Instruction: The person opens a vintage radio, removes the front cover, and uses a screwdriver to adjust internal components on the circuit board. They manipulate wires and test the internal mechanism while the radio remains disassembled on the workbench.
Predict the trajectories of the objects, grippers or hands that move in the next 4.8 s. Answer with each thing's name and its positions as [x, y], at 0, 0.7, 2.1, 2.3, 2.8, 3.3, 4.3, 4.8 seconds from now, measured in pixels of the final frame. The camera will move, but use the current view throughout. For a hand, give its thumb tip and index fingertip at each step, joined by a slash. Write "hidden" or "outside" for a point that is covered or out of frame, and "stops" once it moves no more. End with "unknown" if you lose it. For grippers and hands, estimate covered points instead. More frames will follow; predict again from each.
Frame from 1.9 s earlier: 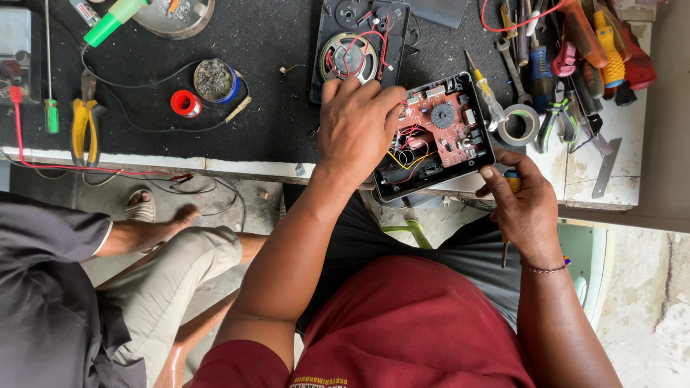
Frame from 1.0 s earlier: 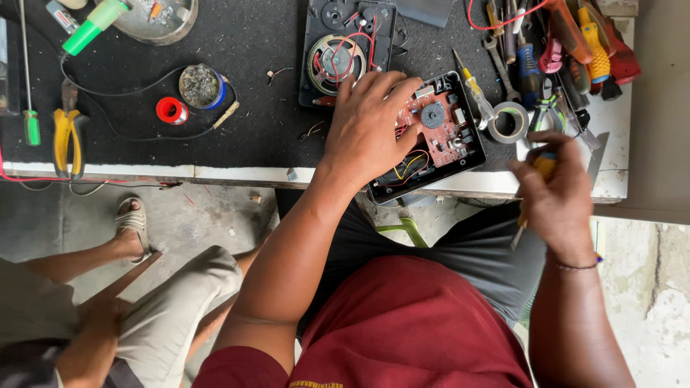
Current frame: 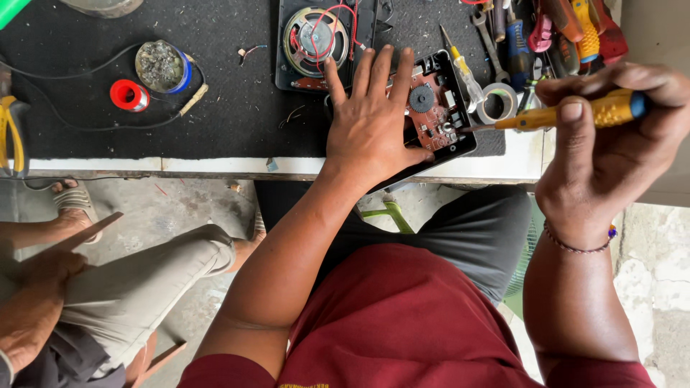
yellow screwdriver with blue cap: [555, 116] [522, 117] [505, 121] [501, 120] [493, 125] [499, 125] [496, 126] [499, 121]
right hand: [580, 99]/[621, 85] [538, 99]/[570, 85] [504, 126]/[532, 82] [508, 119]/[534, 73] [497, 121]/[524, 103] [499, 138]/[521, 106] [528, 132]/[516, 96] [519, 117]/[526, 88]

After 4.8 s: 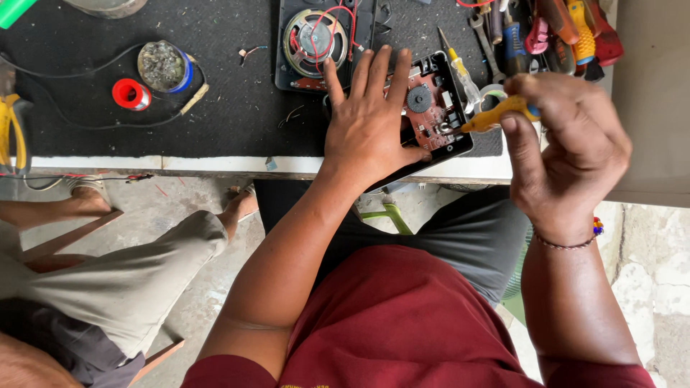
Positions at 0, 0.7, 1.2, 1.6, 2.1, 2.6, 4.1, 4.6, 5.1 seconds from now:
yellow screwdriver with blue cap: [493, 117] [498, 119] [498, 117] [501, 123] [498, 129] [501, 130] [499, 120] [506, 119] [507, 125]
right hand: [512, 113]/[519, 85] [533, 122]/[519, 89] [517, 116]/[525, 83] [528, 132]/[537, 85] [501, 132]/[529, 90] [524, 143]/[525, 95] [510, 129]/[524, 89] [521, 120]/[547, 76] [524, 127]/[538, 90]

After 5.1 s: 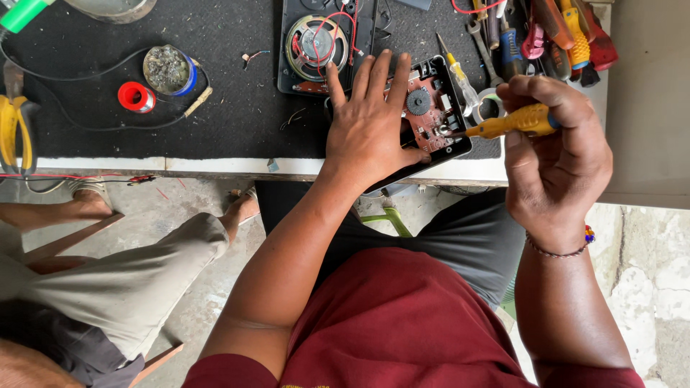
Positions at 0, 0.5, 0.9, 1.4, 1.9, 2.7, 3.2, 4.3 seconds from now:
yellow screwdriver with blue cap: [502, 125] [572, 131] [581, 136] [593, 138] [583, 137] [588, 140] [591, 142] [544, 83]
left hand: [431, 156]/[404, 57] [446, 124]/[460, 134] [464, 130]/[453, 142] [462, 133]/[457, 138] [471, 126]/[461, 136] [299, 24]/[299, 26] [321, 20]/[320, 21] [378, 91]/[380, 72]
right hand: [519, 126]/[532, 91] [602, 137]/[654, 104] [608, 142]/[663, 115] [620, 143]/[679, 117] [612, 140]/[665, 115] [615, 147]/[668, 118] [618, 149]/[665, 121] [564, 80]/[618, 49]

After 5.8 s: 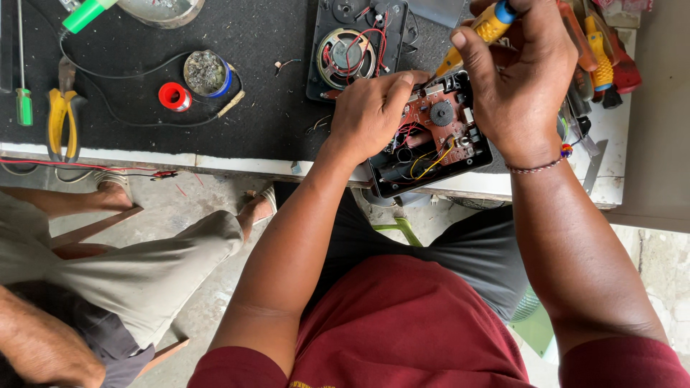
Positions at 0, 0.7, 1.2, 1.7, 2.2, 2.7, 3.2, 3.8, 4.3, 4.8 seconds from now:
yellow screwdriver with blue cap: [464, 50] [461, 53] [462, 57] [460, 51] [455, 55] [460, 57] [450, 62] [454, 51] stops
right hand: [458, 24]/[487, 18] [456, 34]/[482, 20] [451, 43]/[479, 19] [450, 30]/outside [464, 37]/outside [481, 43]/[459, 11] [443, 35]/[454, 14] [426, 45]/[443, 12] [475, 46]/[465, 30] [465, 33]/[452, 29]

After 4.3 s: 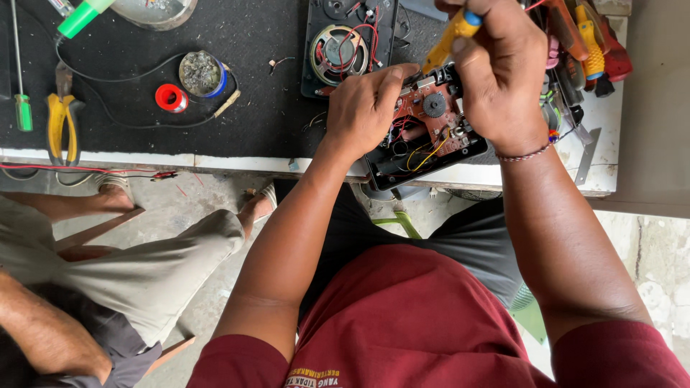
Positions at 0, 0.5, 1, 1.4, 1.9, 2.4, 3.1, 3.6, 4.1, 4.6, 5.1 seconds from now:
yellow screwdriver with blue cap: [445, 47] [440, 45] [439, 51] [445, 46] [440, 53] [446, 48] [444, 49] [443, 48] [447, 49] [467, 44] [593, 42]
left hand: [395, 70]/[418, 68] [395, 68]/[418, 67] [394, 70]/[417, 69] [395, 69]/[418, 68] [394, 71]/[418, 70] [395, 69]/[417, 67] [395, 69]/[415, 68] [397, 68]/[417, 67] [396, 70]/[416, 68] [411, 85]/[415, 71] [400, 65]/[407, 52]
right hand: [463, 39]/[452, 23] [453, 26]/[440, 22] [427, 33]/[433, 14] [458, 24]/[448, 20] [411, 49]/[430, 19] [463, 40]/[448, 19] [455, 36]/[447, 12] [435, 35]/[450, 9] [462, 44]/[454, 4] [501, 26]/[511, 2] [658, 30]/outside

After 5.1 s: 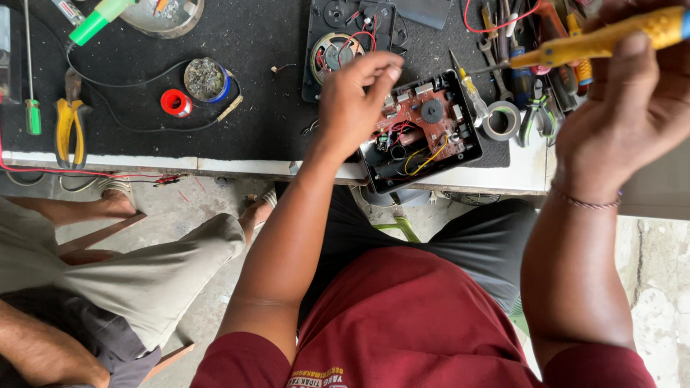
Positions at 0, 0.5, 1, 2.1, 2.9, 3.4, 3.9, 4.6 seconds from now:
yellow screwdriver with blue cap: [577, 48] [602, 65] [606, 71] [405, 86] [385, 96] [380, 91] stops
left hand: [396, 72]/[402, 60] [338, 42]/[336, 39] [324, 37]/[330, 30] [401, 140]/[376, 119] [386, 139]/[374, 114] [376, 139]/[375, 108] [380, 138]/[371, 116] [379, 139]/[372, 117]
right hand: [636, 37]/[647, 6] [671, 57]/[675, 25] [676, 57]/[685, 25] [406, 79]/[424, 43] [365, 107]/[379, 59] [362, 100]/[364, 59] [380, 91]/[357, 61] [377, 90]/[361, 59]

